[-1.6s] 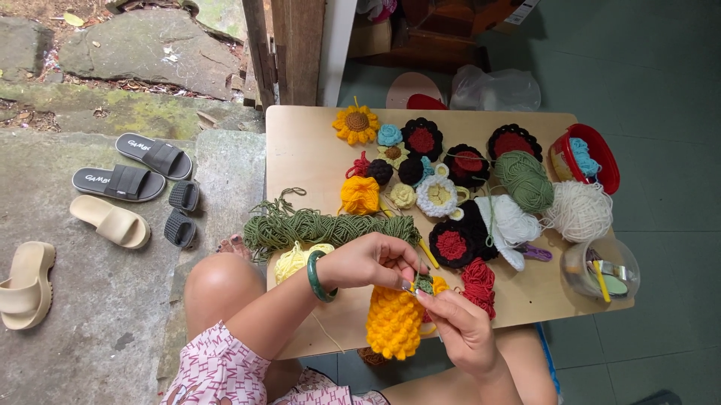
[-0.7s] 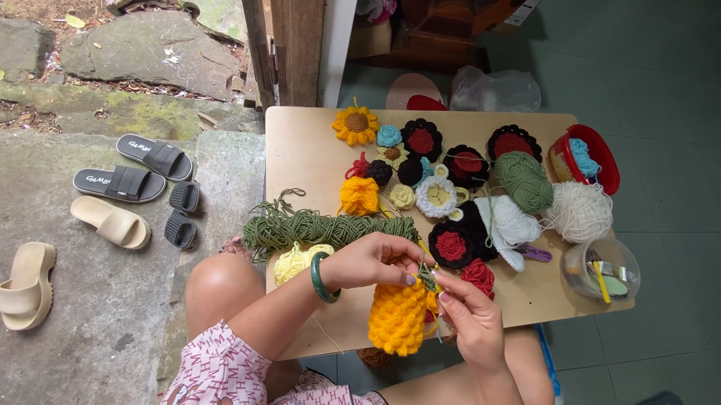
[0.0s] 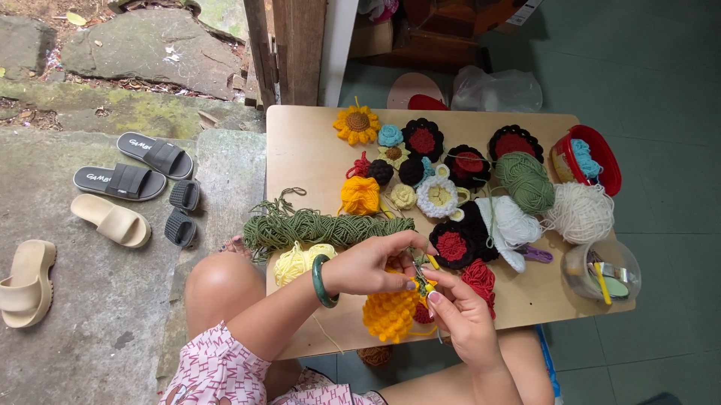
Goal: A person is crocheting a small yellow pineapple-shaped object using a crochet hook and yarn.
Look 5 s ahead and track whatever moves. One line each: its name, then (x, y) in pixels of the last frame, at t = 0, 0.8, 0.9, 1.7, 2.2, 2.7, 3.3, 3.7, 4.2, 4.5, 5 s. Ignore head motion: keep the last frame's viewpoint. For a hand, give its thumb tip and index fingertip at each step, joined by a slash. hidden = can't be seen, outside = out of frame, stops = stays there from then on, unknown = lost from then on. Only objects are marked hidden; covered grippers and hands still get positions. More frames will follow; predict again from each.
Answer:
yellow crochet pineapple with green leaves: (391, 308) (390, 309) (385, 307) (363, 303) (371, 309) (379, 306) (349, 300) (369, 312) (370, 313) (355, 308) (360, 315)
yellow-handled crochet hook: (426, 288) (431, 282) (434, 282) (434, 287) (423, 296) (436, 281) (431, 293) (424, 288) (438, 283) (434, 289) (438, 303)
left hand: (411, 281)/(430, 255) (417, 277)/(428, 242) (414, 275)/(426, 240) (399, 271)/(420, 251) (403, 281)/(426, 271) (410, 269)/(429, 242) (384, 264)/(408, 257) (406, 276)/(436, 259) (398, 270)/(424, 239) (388, 272)/(406, 267) (398, 286)/(426, 265)
right hand: (432, 296)/(423, 273) (435, 291)/(438, 267) (435, 290)/(443, 271) (442, 295)/(432, 282) (432, 300)/(426, 291) (438, 292)/(445, 280) (433, 303)/(433, 296) (431, 295)/(429, 287) (438, 294)/(443, 287) (437, 299)/(439, 295) (445, 310)/(444, 308)

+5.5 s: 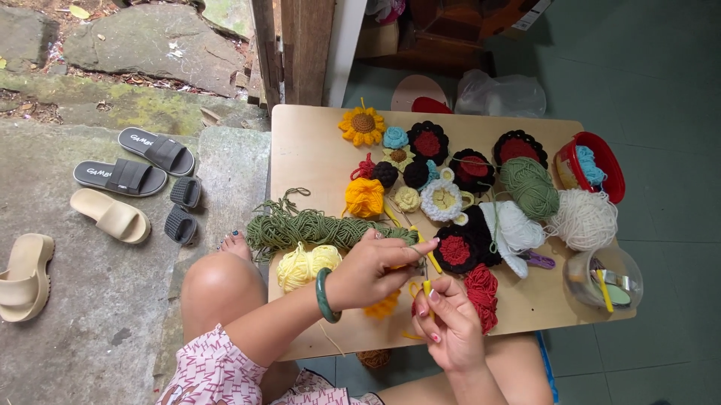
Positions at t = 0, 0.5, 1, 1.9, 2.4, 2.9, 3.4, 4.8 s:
yellow crochet pineapple with green leaves: (383, 304) (367, 309) (355, 308) (389, 303) (373, 306) (369, 308) (385, 307) (371, 310)
yellow-handled crochet hook: (427, 289) (436, 284) (432, 296) (433, 282) (444, 283) (443, 293) (434, 280) (435, 289)
left hand: (418, 272)/(437, 246) (406, 273)/(428, 246) (394, 277)/(421, 259) (420, 269)/(418, 271) (408, 265)/(423, 244) (411, 277)/(421, 269) (420, 267)/(424, 261) (409, 279)/(436, 244)
right hand: (432, 294)/(432, 291) (437, 294)/(441, 290) (434, 309)/(436, 301) (437, 290)/(436, 286) (446, 292)/(449, 288) (447, 301)/(448, 298) (437, 287)/(438, 282) (440, 296)/(435, 281)

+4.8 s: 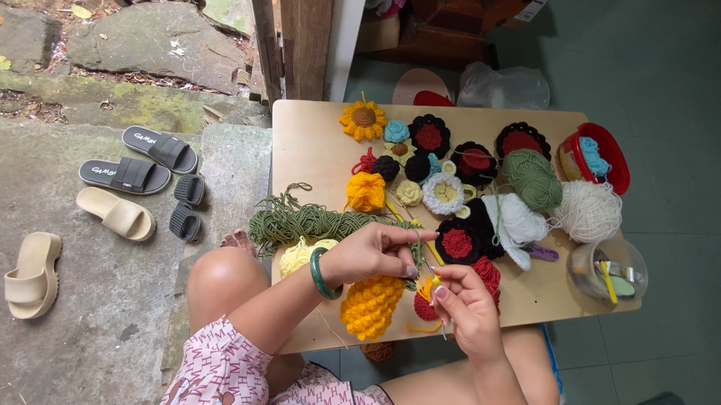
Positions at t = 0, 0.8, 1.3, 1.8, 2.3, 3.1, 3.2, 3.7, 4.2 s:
yellow crochet pineapple with green leaves: (372, 303) (358, 316) (368, 302) (414, 283) (419, 290) (387, 288) (387, 289) (389, 289) (387, 282)
yellow-handled crochet hook: (436, 281) (417, 285) (428, 288) (444, 278) (443, 279) (423, 289) (422, 289) (422, 293) (426, 296)
left hand: (410, 271)/(436, 236) (408, 296)/(424, 206) (398, 277)/(407, 272) (367, 315)/(359, 314) (399, 274)/(394, 266) (370, 260)/(389, 258) (388, 253)/(393, 260) (401, 265)/(385, 265) (386, 226)/(395, 241)
right hand: (441, 288)/(436, 273) (417, 288)/(408, 264) (413, 300)/(404, 281) (436, 278)/(429, 278) (442, 286)/(439, 289) (406, 297)/(430, 266) (405, 298)/(428, 267) (406, 290)/(420, 261) (402, 288)/(415, 262)

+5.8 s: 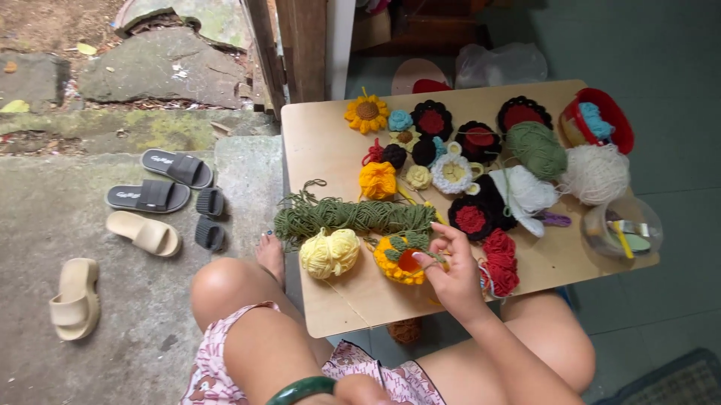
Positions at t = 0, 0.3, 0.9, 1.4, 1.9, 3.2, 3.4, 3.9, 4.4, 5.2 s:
yellow crochet pineapple with green leaves: (402, 256) (404, 249) (414, 252) (433, 240) (432, 256) (403, 277) (403, 278) (401, 278) (399, 274) (394, 274)
yellow-handled crochet hook: (440, 258) (442, 248) (435, 243) (455, 239) (469, 229) (465, 232) (460, 234) (458, 238) (462, 246) (457, 245)
right hand: (420, 256)/(436, 226) (434, 257)/(435, 225) (440, 244)/(428, 228) (460, 242)/(450, 224) (475, 235)/(469, 219) (465, 235)/(460, 220) (462, 239)/(457, 223) (461, 241)/(451, 224) (463, 250)/(449, 230) (485, 262)/(449, 232)

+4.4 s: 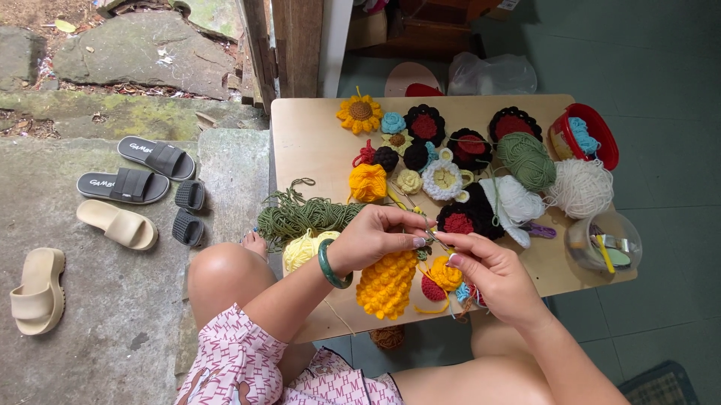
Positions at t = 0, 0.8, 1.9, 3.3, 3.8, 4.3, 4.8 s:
yellow crochet pineapple with green leaves: (388, 282) (383, 282) (422, 288) (403, 284) (404, 287) (392, 294) (381, 300)
left hand: (428, 245)/(433, 223) (417, 242)/(431, 236) (430, 236)/(431, 217) (427, 239)/(431, 227) (435, 245)/(438, 239) (426, 248)/(421, 250) (419, 252)/(414, 258)
right hand: (454, 261)/(440, 239) (474, 274)/(440, 241) (451, 251)/(443, 225) (456, 262)/(444, 239) (461, 262)/(457, 249) (460, 262)/(454, 251) (476, 264)/(454, 253)

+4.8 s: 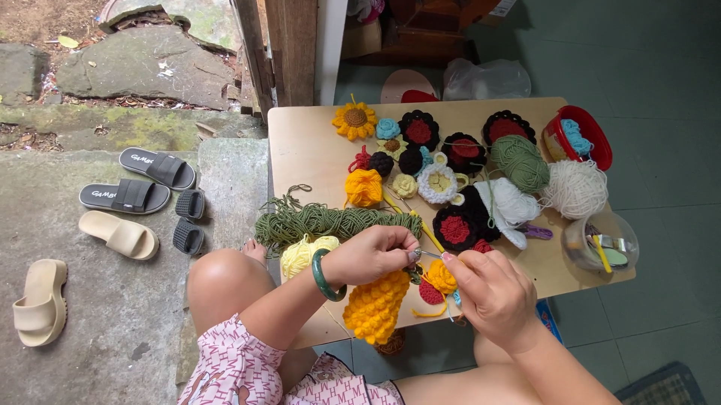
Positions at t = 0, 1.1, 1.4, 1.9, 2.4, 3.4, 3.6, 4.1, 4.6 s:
yellow crochet pineapple with green leaves: (376, 304) (374, 305) (388, 302) (393, 283) (402, 291) (386, 289) (385, 293) (380, 295) (386, 292)
yellow-handled crochet hook: (446, 259) (447, 276) (454, 268) (456, 266) (456, 260) (438, 252) (437, 254) (460, 268) (462, 269)
left hand: (414, 256)/(409, 262) (422, 271)/(420, 272) (426, 274)/(436, 262) (423, 264)/(437, 239) (428, 251)/(446, 239) (416, 252)/(428, 229) (416, 255)/(427, 230) (415, 254)/(425, 240) (414, 250)/(423, 240)
right hand: (470, 266)/(447, 256) (448, 281)/(433, 257) (455, 272)/(441, 251) (457, 273)/(447, 251) (460, 262)/(449, 239) (457, 274)/(439, 251) (458, 275)/(438, 251) (465, 279)/(434, 261) (467, 279)/(435, 253)

